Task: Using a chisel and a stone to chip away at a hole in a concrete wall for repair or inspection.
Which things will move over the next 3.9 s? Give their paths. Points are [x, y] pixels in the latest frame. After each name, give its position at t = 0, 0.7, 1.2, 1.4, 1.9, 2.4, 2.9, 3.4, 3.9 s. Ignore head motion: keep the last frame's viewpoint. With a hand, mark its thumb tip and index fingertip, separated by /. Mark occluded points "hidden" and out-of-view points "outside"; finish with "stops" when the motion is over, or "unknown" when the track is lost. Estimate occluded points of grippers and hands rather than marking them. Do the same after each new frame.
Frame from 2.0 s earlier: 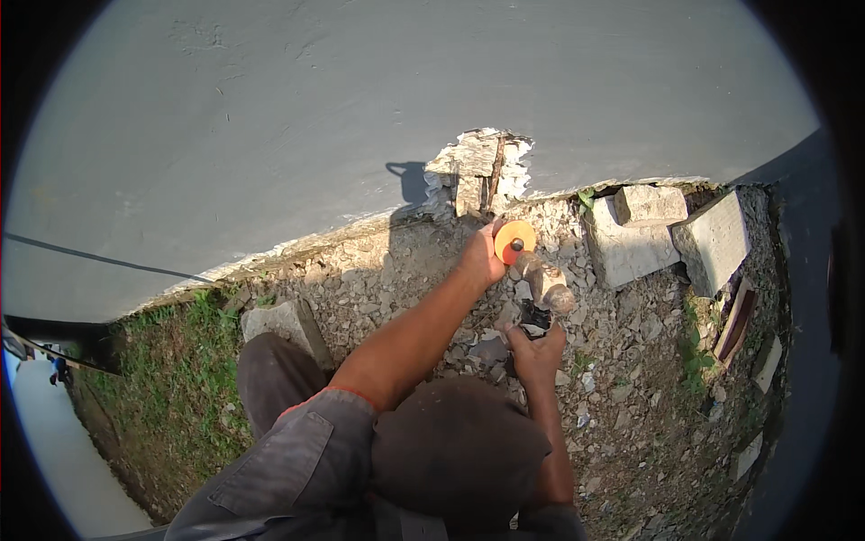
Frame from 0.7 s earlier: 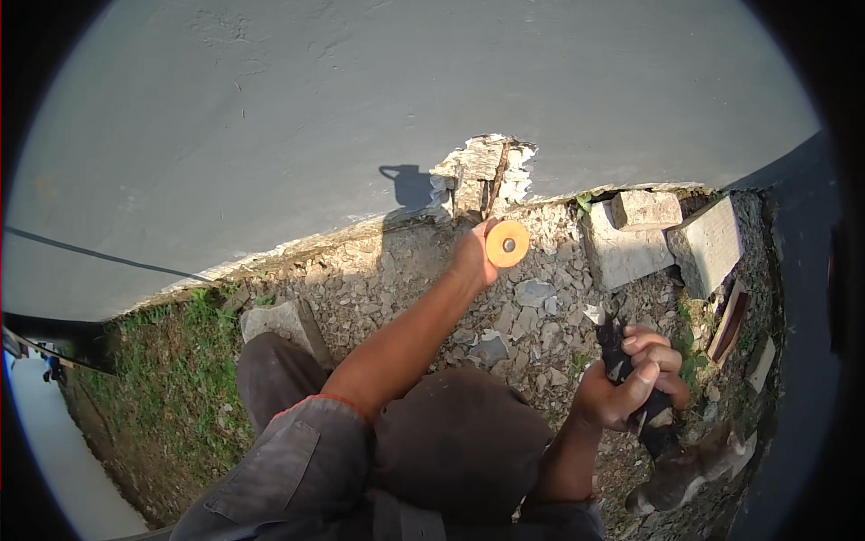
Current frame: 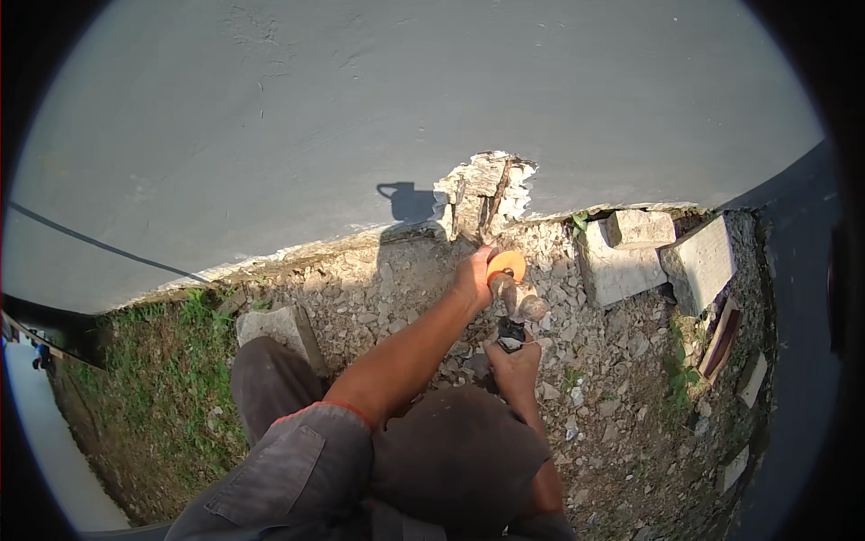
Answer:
chisel with orange hand guard: [503, 265] [492, 247] [494, 254] [496, 253] [463, 302] [467, 290] [482, 274] [504, 264] [510, 262]
hammer with black wrapped handle: [514, 316] [625, 329] [588, 305] [646, 408] [521, 339] [527, 374] [555, 363] [537, 315] [528, 319]
left hand: [491, 234]/[502, 234] [485, 225]/[496, 224] [485, 231]/[496, 232] [489, 230]/[499, 231] [468, 308]/[467, 303] [476, 282]/[477, 285] [486, 255]/[488, 260] [501, 237]/[507, 241] [502, 222]/[515, 226]
right hand: [495, 336]/[502, 325] [566, 343]/[585, 334] [546, 325]/[560, 319] [595, 334]/[604, 333] [499, 363]/[508, 354] [512, 395]/[526, 398] [532, 384]/[542, 382] [515, 337]/[523, 333] [513, 328]/[523, 322]

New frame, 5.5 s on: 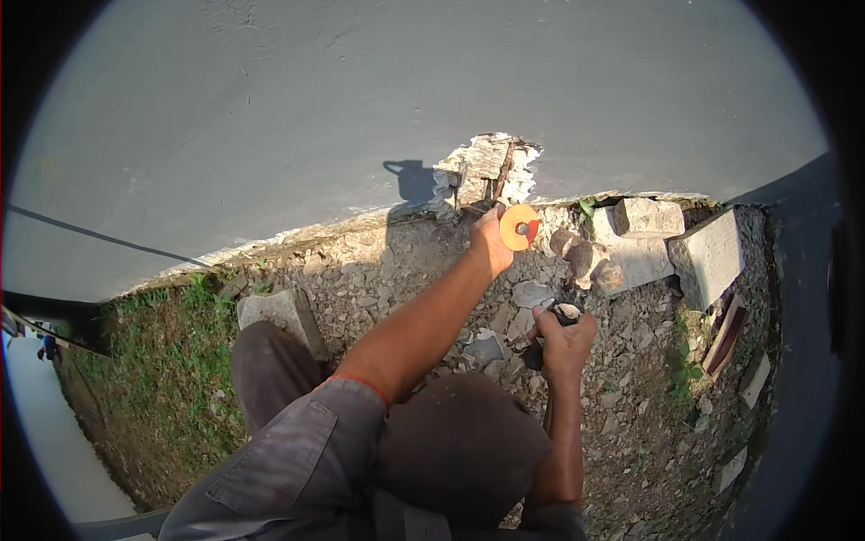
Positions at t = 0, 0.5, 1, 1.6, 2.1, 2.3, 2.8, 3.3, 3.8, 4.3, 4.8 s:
chisel with orange hand guard: [518, 226] [516, 220] [520, 223] [506, 216] [499, 210] [493, 264] [450, 306] [331, 355] [339, 351] stops
hammer with black wrapped handle: [574, 284] [547, 283] [552, 270] [518, 269] [534, 241] [549, 291] [573, 375] [585, 394] stops
left hand: [498, 201]/[514, 198] [492, 205]/[511, 201] [497, 195]/[513, 191] [484, 201]/[502, 197] [490, 206]/[505, 204] [494, 240]/[503, 245] [458, 317]/[457, 312] [338, 372]/[341, 358] [344, 364]/[346, 353] [339, 355]/[343, 346] [338, 355]/[343, 346]
right hand: [545, 300]/[557, 297] [517, 305]/[528, 302] [545, 285]/[554, 289] [504, 301]/[514, 295] [540, 295]/[548, 289] [524, 324]/[534, 318] [565, 361]/[582, 354] [456, 239]/[460, 233] [446, 245]/[462, 228] [430, 289]/[444, 270] [544, 369]/[556, 364]

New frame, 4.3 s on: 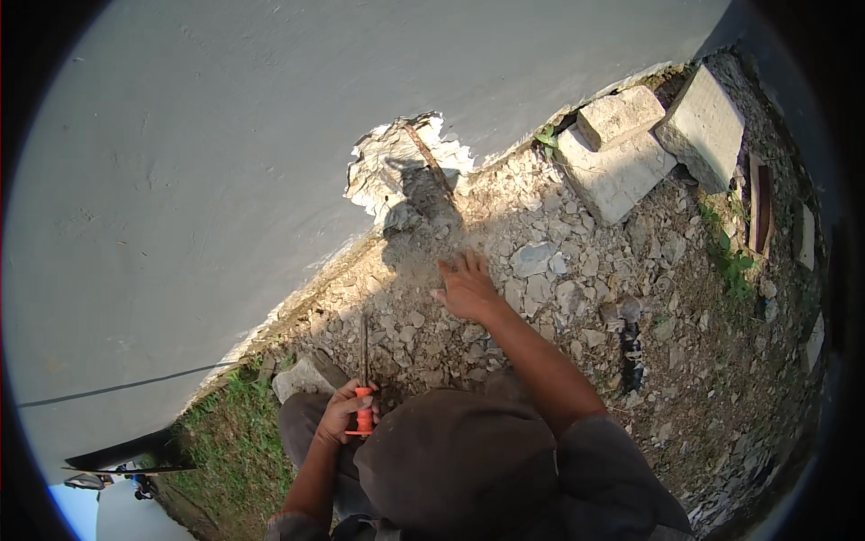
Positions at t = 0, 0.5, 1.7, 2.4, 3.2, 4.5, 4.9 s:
chisel with orange hand guard: [364, 390] [363, 390] [362, 391] [361, 391] [404, 372] [435, 253] [444, 251]
hammer with black wrapped handle: [631, 338] [631, 338] [610, 335] [578, 281] [585, 325] [603, 280] [593, 317]
left hand: [366, 399]/[369, 388] [366, 399]/[369, 388] [367, 401]/[370, 391] [366, 398]/[368, 390] [408, 379]/[413, 373] [446, 255]/[443, 255] [448, 247]/[455, 247]
right hand: [428, 299]/[435, 273] [575, 331]/[585, 320] [597, 336]/[595, 337] [559, 284]/[569, 278] [562, 311]/[574, 304] [573, 291]/[579, 284] [551, 335]/[562, 331]

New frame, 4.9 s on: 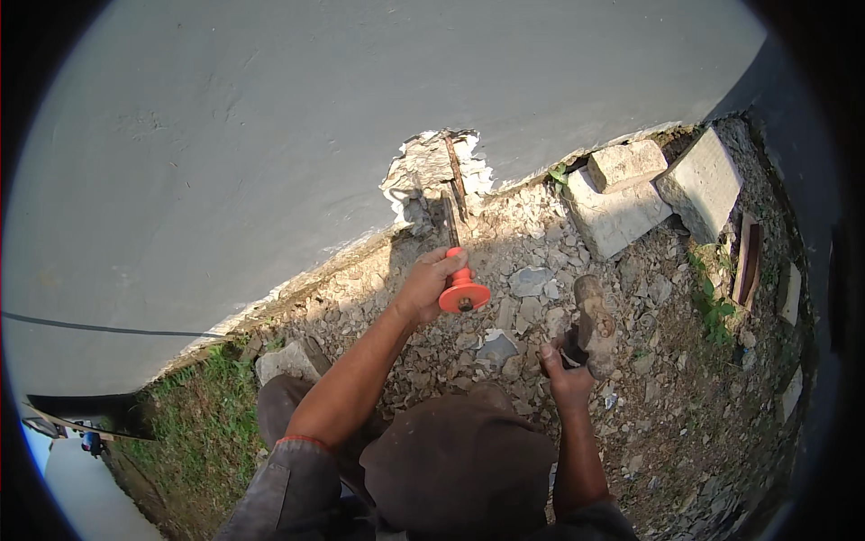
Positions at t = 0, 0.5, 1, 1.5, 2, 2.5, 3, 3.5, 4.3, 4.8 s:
chisel with orange hand guard: [457, 260] [478, 242] [482, 228] [466, 229] [483, 253] [475, 241] [480, 259] [448, 266] [480, 241] [481, 235]
hammer with black wrapped handle: [584, 335] [555, 348] [511, 281] [504, 277] [577, 326] [531, 319] [523, 313] [548, 323] [581, 330] [568, 339]
left hand: [462, 256]/[467, 258] [468, 211]/[478, 217] [468, 205]/[480, 211] [457, 201]/[465, 205] [485, 232]/[488, 233] [468, 212]/[472, 216] [483, 230]/[486, 233] [459, 266]/[457, 271] [474, 213]/[478, 217] [472, 205]/[480, 211]
right hand: [543, 349]/[553, 348] [523, 321]/[532, 322] [508, 317]/[522, 308] [506, 313]/[514, 305] [537, 352]/[557, 348] [498, 344]/[516, 333] [501, 345]/[510, 332] [522, 349]/[533, 338] [523, 341]/[537, 332] [529, 342]/[541, 332]

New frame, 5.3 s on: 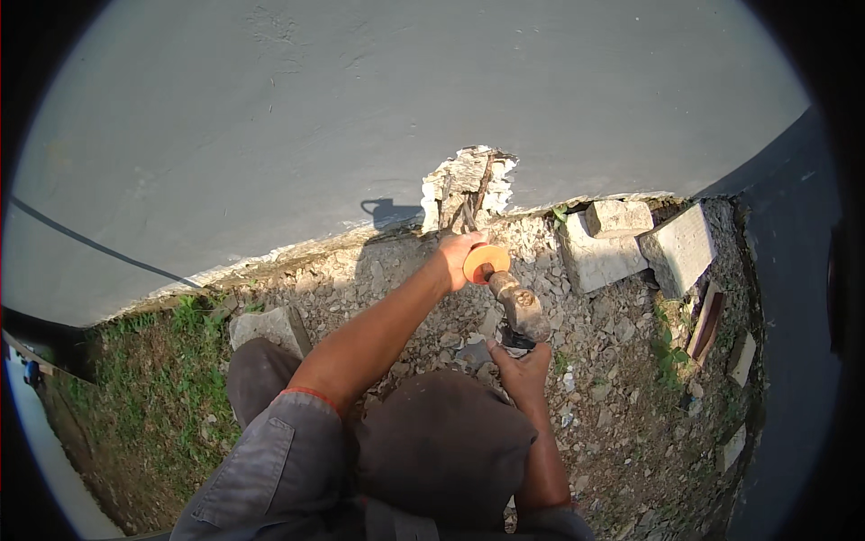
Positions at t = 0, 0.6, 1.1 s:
chisel with orange hand guard: [482, 258] [459, 244] [481, 243]
hammer with black wrapped handle: [518, 315] [496, 304] [507, 289]
left hand: [483, 232]/[491, 238] [458, 220]/[464, 226] [475, 225]/[482, 233]
right hand: [494, 341]/[502, 337] [492, 316]/[502, 307] [508, 320]/[518, 312]

